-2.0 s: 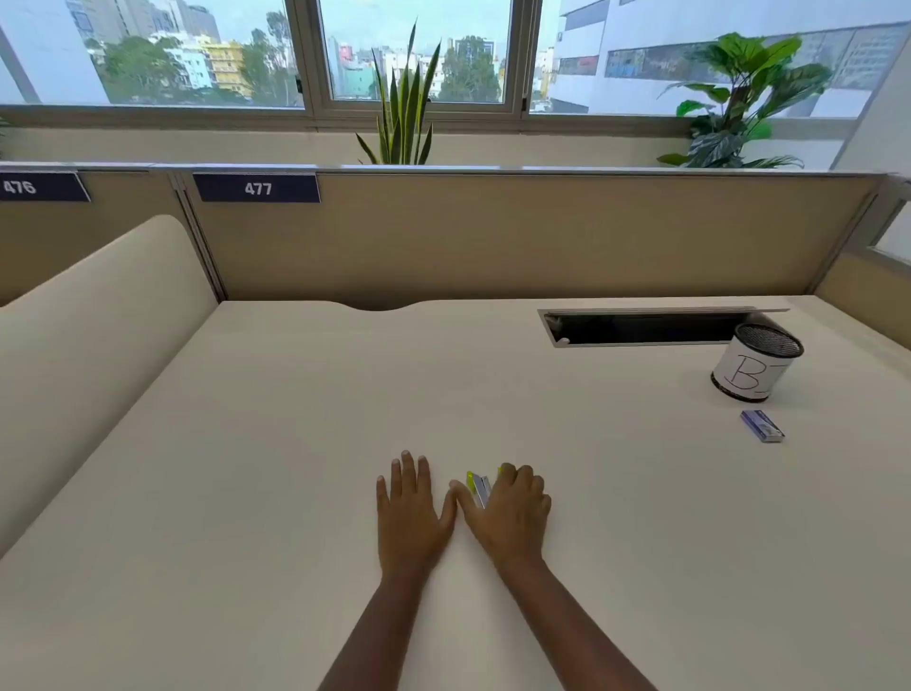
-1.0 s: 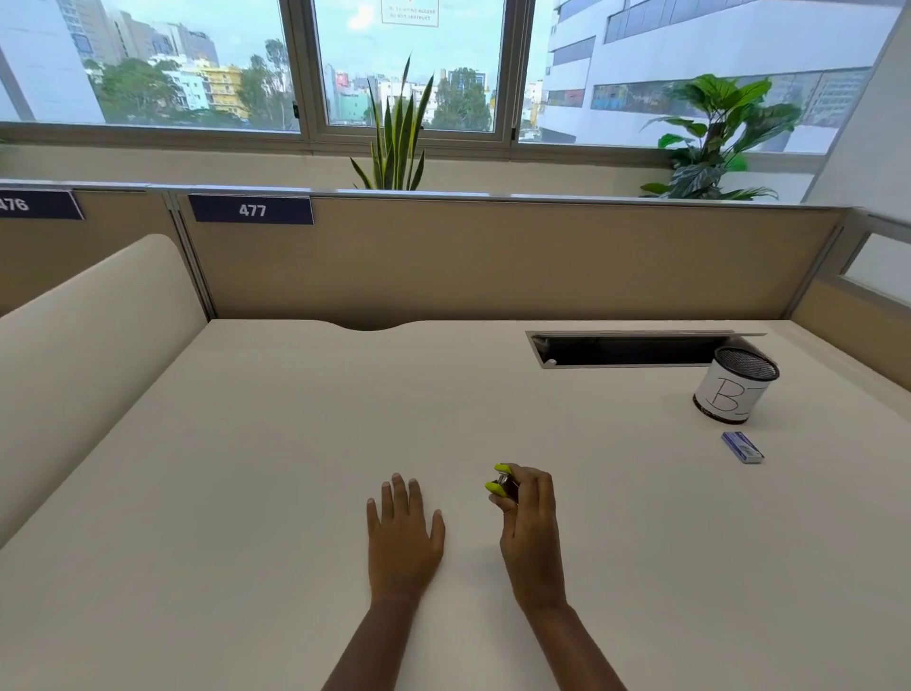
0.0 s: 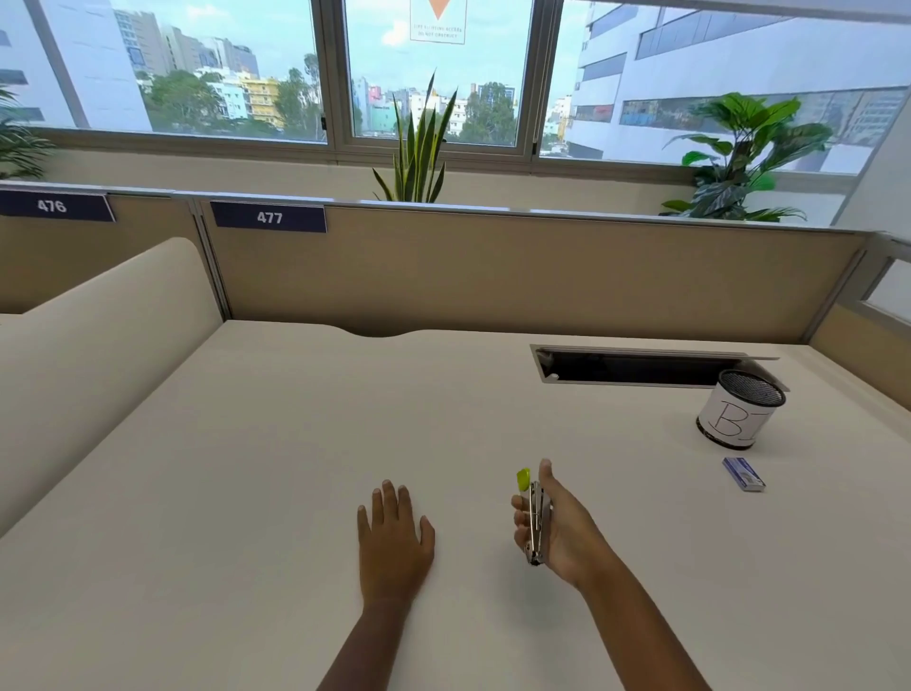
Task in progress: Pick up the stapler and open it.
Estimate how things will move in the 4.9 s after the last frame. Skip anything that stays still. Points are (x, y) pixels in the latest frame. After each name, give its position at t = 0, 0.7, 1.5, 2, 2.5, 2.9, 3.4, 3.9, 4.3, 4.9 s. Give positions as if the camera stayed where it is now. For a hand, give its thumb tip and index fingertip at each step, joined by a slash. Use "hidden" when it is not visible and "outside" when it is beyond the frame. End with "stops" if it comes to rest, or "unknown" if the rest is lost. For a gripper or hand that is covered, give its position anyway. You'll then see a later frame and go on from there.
metal stapler with lime-green tips: (535, 517) (517, 499) (519, 491) (531, 486) (524, 498) (510, 484) (498, 485) (499, 470) (505, 478) (502, 471)
left hand: (425, 542)/(405, 543) (424, 540)/(406, 543) (424, 541)/(406, 544) (425, 529)/(407, 524) (512, 494)/(522, 482) (528, 492)/(512, 475) (524, 491)/(505, 467) (512, 481)/(510, 461) (522, 481)/(513, 458) (516, 470)/(505, 444)
right hand: (539, 458)/(515, 489) (491, 481)/(515, 489) (495, 480)/(515, 481) (505, 476)/(520, 487) (501, 474)/(511, 458) (493, 500)/(499, 467) (549, 510)/(540, 535) (550, 512)/(545, 532) stops

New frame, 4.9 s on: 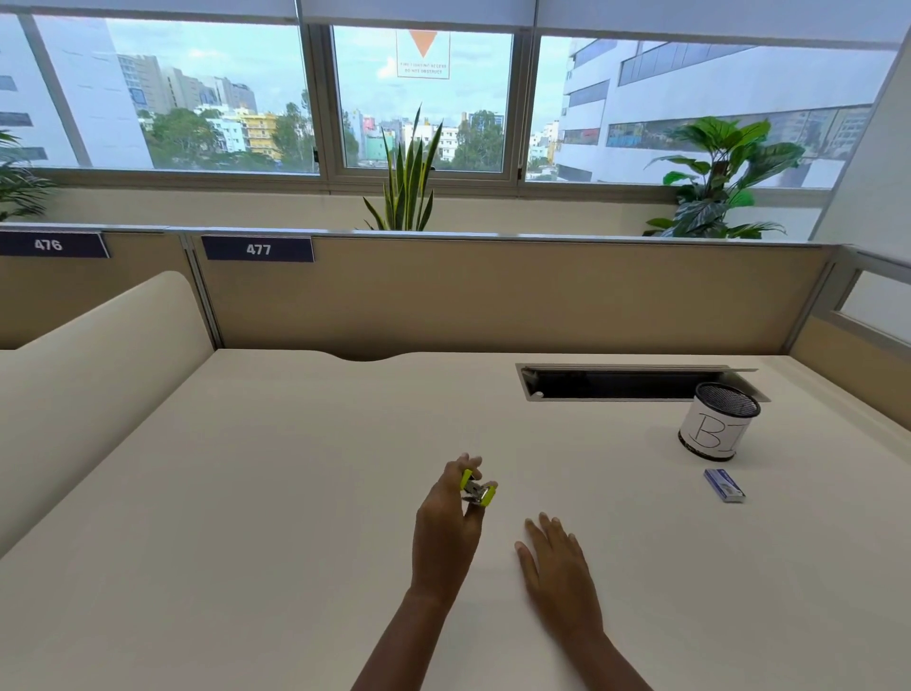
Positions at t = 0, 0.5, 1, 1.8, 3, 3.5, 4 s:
metal stapler with lime-green tips: (477, 490) (480, 497) (489, 486) (490, 499) (484, 505) (482, 499) (444, 512)
left hand: (491, 489)/(479, 463) (488, 480)/(486, 466) (508, 474)/(499, 452) (503, 502)/(478, 438) (463, 462)/(493, 468) (468, 469)/(499, 490) (409, 461)/(432, 466)
right hand: (531, 528)/(528, 546) (531, 529)/(527, 548) (533, 530)/(525, 555) (484, 502)/(469, 470) (478, 455)/(485, 443) (474, 454)/(483, 452) (484, 518)/(491, 527)

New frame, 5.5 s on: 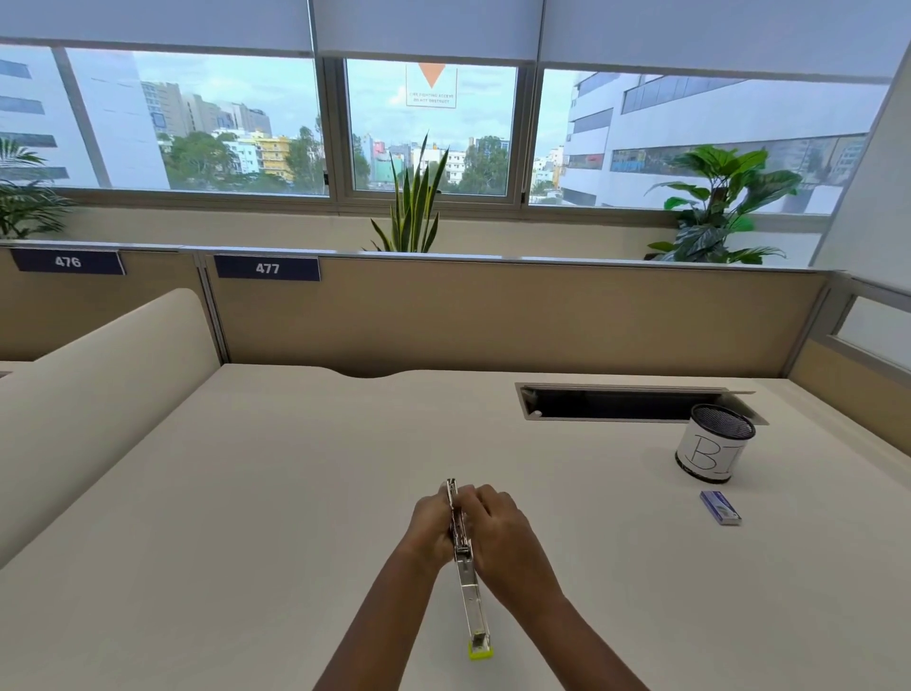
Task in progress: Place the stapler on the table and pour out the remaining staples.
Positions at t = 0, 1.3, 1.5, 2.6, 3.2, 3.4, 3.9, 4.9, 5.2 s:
metal stapler with lime-green tips: (464, 558) (476, 567) (477, 568) (491, 558) (497, 560) (503, 557) (502, 516) (548, 555) (546, 548)
left hand: (461, 491)/(470, 498) (450, 476)/(485, 482) (450, 479)/(486, 486) (473, 469)/(492, 466) (467, 474)/(478, 458) (472, 480)/(478, 457) (474, 475)/(479, 476) (439, 534)/(425, 515) (439, 590)/(428, 598)
right hand: (467, 524)/(451, 503) (470, 548)/(464, 544) (466, 544)/(463, 553) (478, 523)/(477, 534) (486, 523)/(486, 528) (490, 521)/(492, 523) (500, 521)/(506, 519) (546, 586)/(538, 543) (554, 563)/(549, 549)

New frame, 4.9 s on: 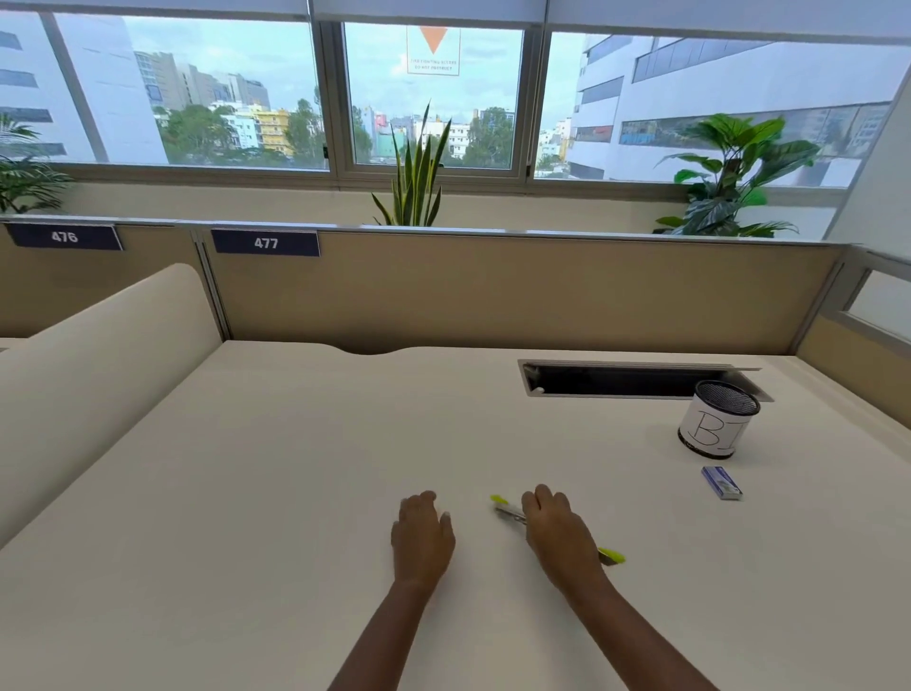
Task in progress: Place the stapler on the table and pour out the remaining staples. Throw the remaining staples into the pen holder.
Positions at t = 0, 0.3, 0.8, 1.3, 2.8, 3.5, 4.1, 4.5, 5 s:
metal stapler with lime-green tips: (548, 527) (546, 521) (564, 531) (589, 513) (546, 546) (489, 555) stops
left hand: (440, 507)/(426, 489) (440, 560)/(429, 567) (438, 561)/(429, 566) (438, 558)/(430, 560) (438, 555)/(429, 556) (438, 553)/(430, 553) (437, 555)/(429, 556) (440, 554)/(432, 554) (447, 548)/(439, 549)
right hand: (545, 557)/(538, 516) (554, 535)/(549, 522) (560, 529)/(562, 529) (581, 513)/(584, 509) (534, 497)/(528, 514) (477, 508)/(487, 520) (486, 512)/(488, 524) (568, 523)/(561, 527) (552, 523)/(552, 532)

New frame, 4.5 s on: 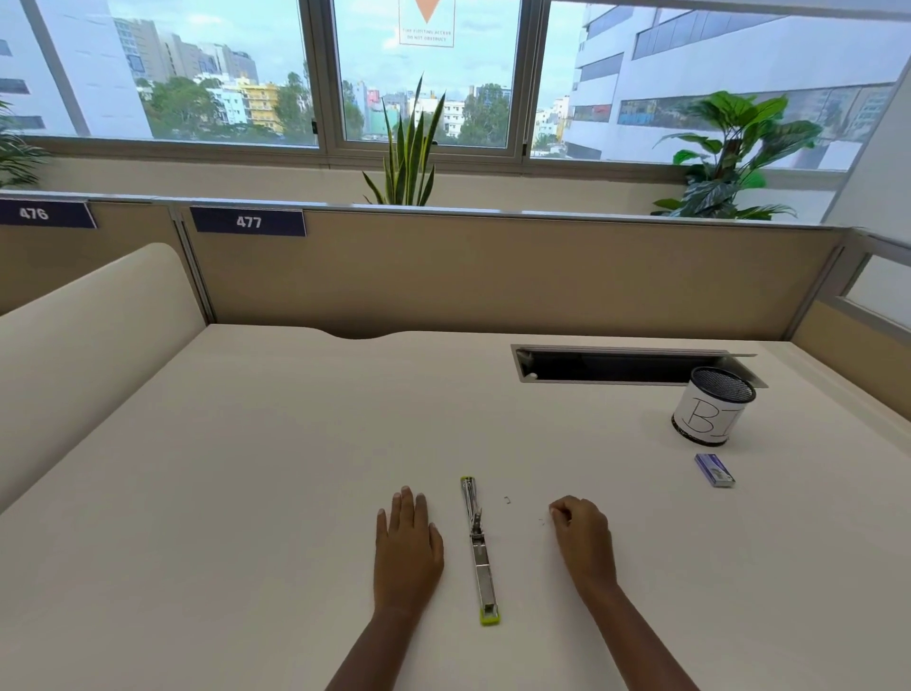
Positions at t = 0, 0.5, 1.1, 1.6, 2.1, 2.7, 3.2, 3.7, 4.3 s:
left hand: (429, 544)/(422, 543) (436, 538)/(428, 538) (435, 536)/(427, 533) (437, 535)/(431, 531) (436, 534)/(429, 529) (436, 535)/(429, 532) (438, 521)/(429, 516) (441, 509)/(432, 498) (447, 511)/(441, 502)
right hand: (559, 512)/(553, 516) (543, 512)/(543, 521) (555, 514)/(552, 520) (553, 514)/(545, 521) (551, 516)/(547, 521) (551, 517)/(545, 524) (708, 419)/(699, 425) (747, 372)/(741, 375) (552, 487)/(543, 486)

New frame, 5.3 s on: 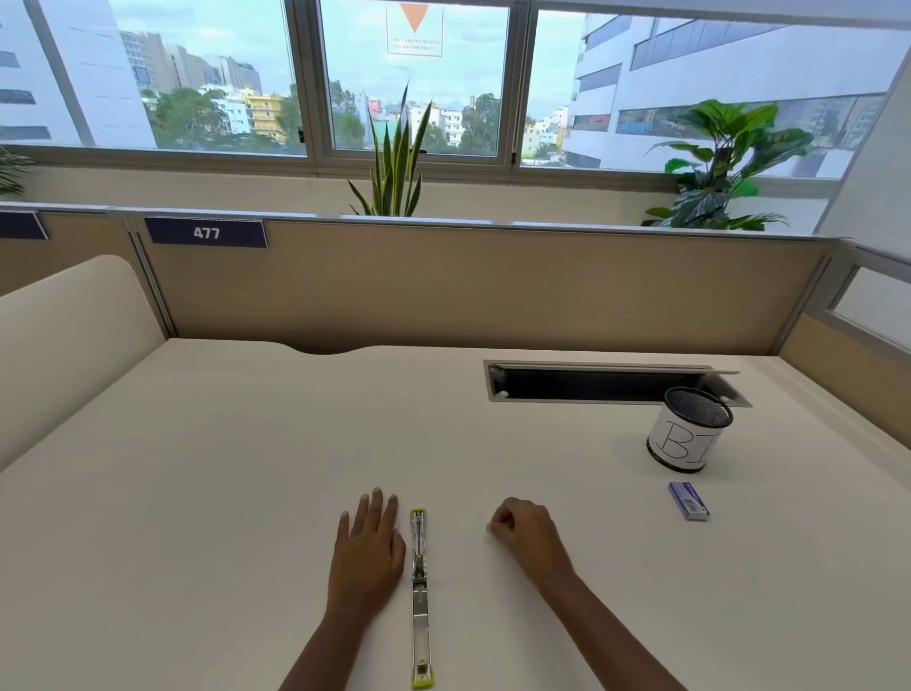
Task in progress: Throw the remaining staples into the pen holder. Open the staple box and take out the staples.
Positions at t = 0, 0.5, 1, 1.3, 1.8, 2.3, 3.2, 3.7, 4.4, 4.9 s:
small blue and white staple box: (689, 500) (689, 500) (689, 500) (689, 494) (630, 483) (431, 492) (393, 513) (385, 508) (375, 513) (382, 517)
left hand: (389, 545)/(386, 528) (392, 537)/(388, 514) (392, 536)/(386, 513) (392, 540)/(388, 520) (396, 524)/(393, 507) (416, 482)/(445, 473) (391, 496)/(409, 481) (381, 479)/(404, 493) (371, 473)/(401, 478) (374, 471)/(402, 489)
right hand: (493, 525)/(493, 527) (704, 410)/(706, 413) (730, 405)/(725, 409) (675, 496)/(694, 490) (625, 491)/(634, 484) (418, 497)/(431, 491) (400, 531)/(401, 503) (392, 530)/(387, 503) (386, 541)/(386, 541) (394, 529)/(389, 520)

